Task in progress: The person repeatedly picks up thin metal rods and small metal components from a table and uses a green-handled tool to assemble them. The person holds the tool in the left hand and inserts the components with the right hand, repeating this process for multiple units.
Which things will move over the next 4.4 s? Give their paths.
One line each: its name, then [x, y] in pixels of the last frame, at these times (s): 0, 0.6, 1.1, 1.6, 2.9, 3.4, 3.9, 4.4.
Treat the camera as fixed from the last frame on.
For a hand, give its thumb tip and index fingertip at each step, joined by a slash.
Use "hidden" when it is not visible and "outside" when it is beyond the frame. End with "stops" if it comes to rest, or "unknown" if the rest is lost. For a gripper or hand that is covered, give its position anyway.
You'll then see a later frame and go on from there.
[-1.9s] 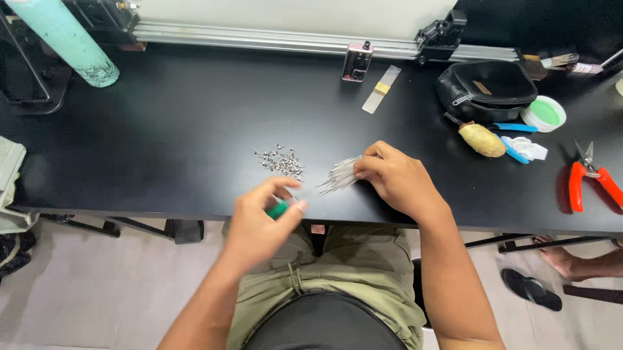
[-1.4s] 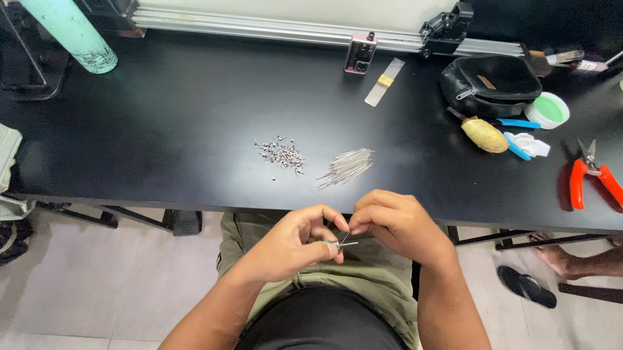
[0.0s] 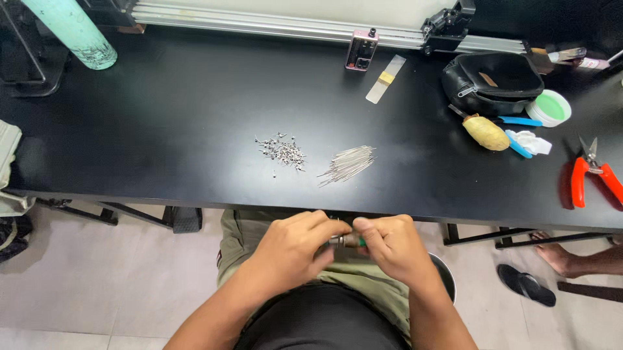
green-handled mandrel tool with thin metal pin: [327, 242] [324, 240] [323, 240] [320, 222] [325, 244] [321, 233] [325, 239] [326, 239]
green-handled winding tool with metal socket: [357, 241] [353, 240] [353, 237] [383, 204] hidden [373, 230] [352, 238] [358, 239]
thin metal rod: hidden hidden hidden hidden [347, 238] [333, 215] [343, 235] [339, 249]
left hand: [330, 246]/[346, 231] [323, 243]/[331, 238] [327, 244]/[342, 229] [327, 235]/[336, 188] [344, 250]/[353, 242] [333, 241]/[336, 220] [335, 248]/[342, 229] [331, 240]/[339, 231]
right hand: [358, 219]/[371, 252] [352, 250]/[343, 237] [352, 241]/[347, 236] [374, 214]/[366, 195] [350, 233]/[356, 240] [367, 238]/[365, 226] [361, 250]/[355, 240] [357, 244]/[353, 236]

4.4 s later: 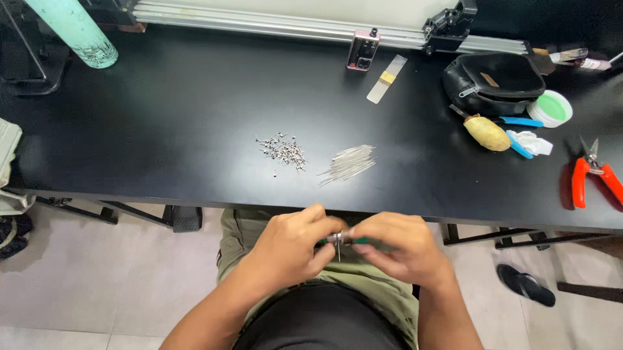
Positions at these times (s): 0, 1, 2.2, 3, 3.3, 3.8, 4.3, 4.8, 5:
green-handled winding tool with metal socket: [357, 239] [356, 237] hidden [376, 224] [356, 230] [360, 237] stops
thin metal rod: [339, 249] [345, 237] hidden hidden hidden hidden hidden hidden hidden
thin metal rod: hidden hidden hidden [335, 219] [335, 216] [344, 228] [342, 238] [337, 241] [345, 237]
left hand: [330, 241]/[339, 232] [331, 240]/[349, 209] [330, 232]/[338, 217] [332, 242]/[338, 222] [333, 241]/[338, 224] [339, 250]/[347, 217] [328, 239]/[342, 229] [325, 237]/[330, 239] [330, 242]/[351, 212]
right hand: [356, 245]/[352, 236] [360, 223]/[361, 253] [365, 177]/[368, 183] [372, 233]/[362, 210] [369, 234]/[361, 236] [365, 219]/[376, 253] [361, 221]/[361, 242] [353, 244]/[349, 231] [360, 225]/[367, 249]

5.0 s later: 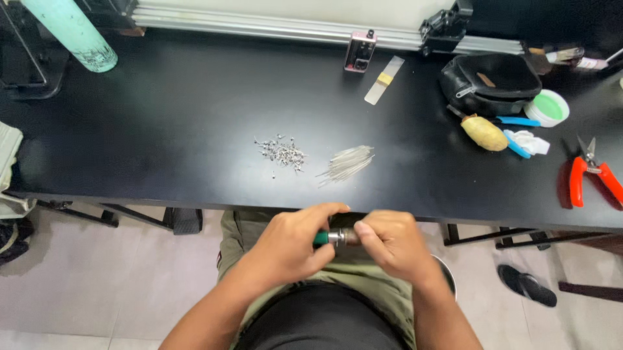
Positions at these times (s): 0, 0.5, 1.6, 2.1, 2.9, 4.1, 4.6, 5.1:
green-handled mandrel tool with thin metal pin: [324, 237] [318, 227] [327, 241] [318, 231] [328, 233] [322, 237] [314, 218] [284, 207]
green-handled winding tool with metal socket: [353, 236] [354, 223] hidden [375, 214] [359, 234] [355, 235] [380, 202] [378, 205]
thin metal rod: [343, 236] [335, 226] hidden hidden hidden hidden hidden hidden
thin metal rod: hidden hidden [346, 235] [336, 222] [343, 218] [336, 241] hidden hidden
left hand: [327, 241]/[348, 211] [325, 238]/[333, 188] [337, 244]/[350, 228] [329, 238]/[340, 220] [337, 245]/[331, 220] [324, 242]/[343, 225] [322, 230]/[328, 178] [309, 207]/[303, 184]
right hand: [357, 224]/[364, 248] [356, 227]/[350, 215] [355, 217]/[356, 223] [373, 221]/[355, 199] [368, 218]/[372, 252] [352, 240]/[347, 233] [373, 213]/[367, 193] [359, 162]/[362, 164]

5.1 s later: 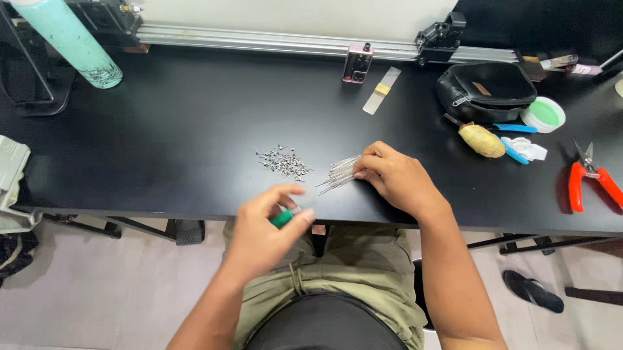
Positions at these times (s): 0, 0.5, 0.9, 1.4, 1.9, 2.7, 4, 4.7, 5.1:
green-handled mandrel tool with thin metal pin: [284, 218] [330, 253] [322, 252] [321, 249] [333, 258] [327, 252] [278, 171] [334, 225] [321, 219]
green-handled winding tool with metal socket: [376, 214] [373, 217] [371, 220] [353, 245] [362, 255] [356, 249] hidden hidden [381, 202]
thin metal rod: hidden [348, 244] [346, 230] [334, 228] [346, 253] [344, 251] hidden hidden hidden
thin metal rod: hidden hidden hidden hidden hidden hidden hidden [355, 221] [338, 209]
left hand: [308, 217]/[303, 194] [337, 258]/[350, 240] [337, 256]/[345, 245] [331, 257]/[337, 240] [333, 263]/[350, 248] [332, 256]/[347, 228] [299, 174]/[295, 156] [345, 231]/[357, 220] [334, 223]/[343, 214]
right hand: [358, 172]/[360, 174] [360, 225]/[358, 232] [374, 231]/[357, 210] [368, 250]/[358, 250] [366, 236]/[369, 259] [361, 234]/[361, 260] [359, 174]/[363, 175] [374, 195]/[369, 209] [386, 212]/[366, 182]

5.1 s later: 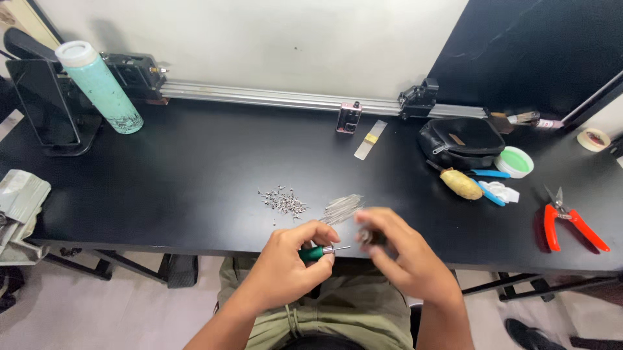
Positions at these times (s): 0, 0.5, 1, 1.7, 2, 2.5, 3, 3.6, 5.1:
green-handled mandrel tool with thin metal pin: [315, 253] [315, 259] [326, 275] [327, 274] [329, 275] [319, 274] [269, 215] [320, 275] [325, 277]
green-handled winding tool with metal socket: [370, 237] [357, 254] [356, 275] [346, 271] [347, 275] [345, 274] hidden hidden [349, 274]
thin metal rod: [331, 243] [329, 251] [340, 268] [332, 280] [337, 276] [334, 274] hidden hidden hidden
thin metal rod: hidden hidden hidden hidden hidden hidden hidden [342, 263] [334, 285]
left hand: [327, 257]/[335, 248] [327, 267]/[332, 251] [333, 287]/[334, 258] [320, 267]/[329, 262] [319, 275]/[335, 266] [321, 281]/[332, 253] [283, 215]/[275, 201] [329, 279]/[340, 262] [323, 276]/[329, 275]
right hand: [375, 247]/[356, 219] [365, 261]/[357, 264] [361, 256]/[367, 294] [353, 266]/[344, 259] [353, 262]/[342, 281] [350, 266]/[341, 277] [359, 218]/[357, 212] [351, 246]/[350, 252] [349, 281]/[343, 271]

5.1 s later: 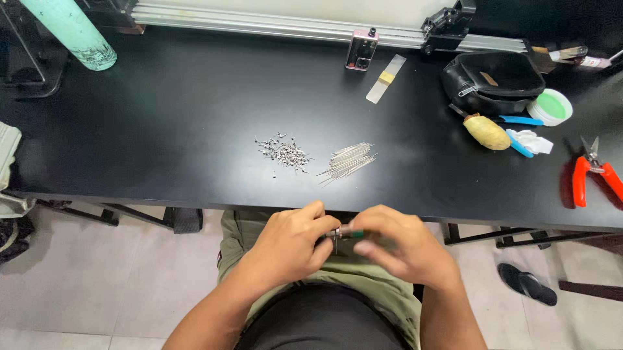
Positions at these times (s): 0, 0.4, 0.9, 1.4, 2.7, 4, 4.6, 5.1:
green-handled mandrel tool with thin metal pin: [327, 234] [330, 235] [325, 238] [303, 206] [321, 237] [326, 234] [333, 235] [322, 233]
green-handled winding tool with metal socket: [354, 233] [357, 232] [358, 237] [383, 195] [375, 208] [354, 233] stops
thin metal rod: hidden hidden hidden hidden [343, 226] [338, 244] [342, 234] [338, 231]
left hand: [326, 234]/[332, 233] [328, 235]/[337, 233] [329, 237]/[339, 233] [314, 216]/[316, 168] [339, 240]/[346, 231] [324, 236]/[341, 214] [323, 237]/[339, 226] [325, 240]/[341, 197]
right hand: [353, 241]/[347, 229] [361, 236]/[351, 227] [355, 240]/[347, 231] [372, 208]/[366, 187] [368, 220]/[351, 198] [358, 237]/[356, 229] [364, 220]/[347, 234] [354, 234]/[349, 228]

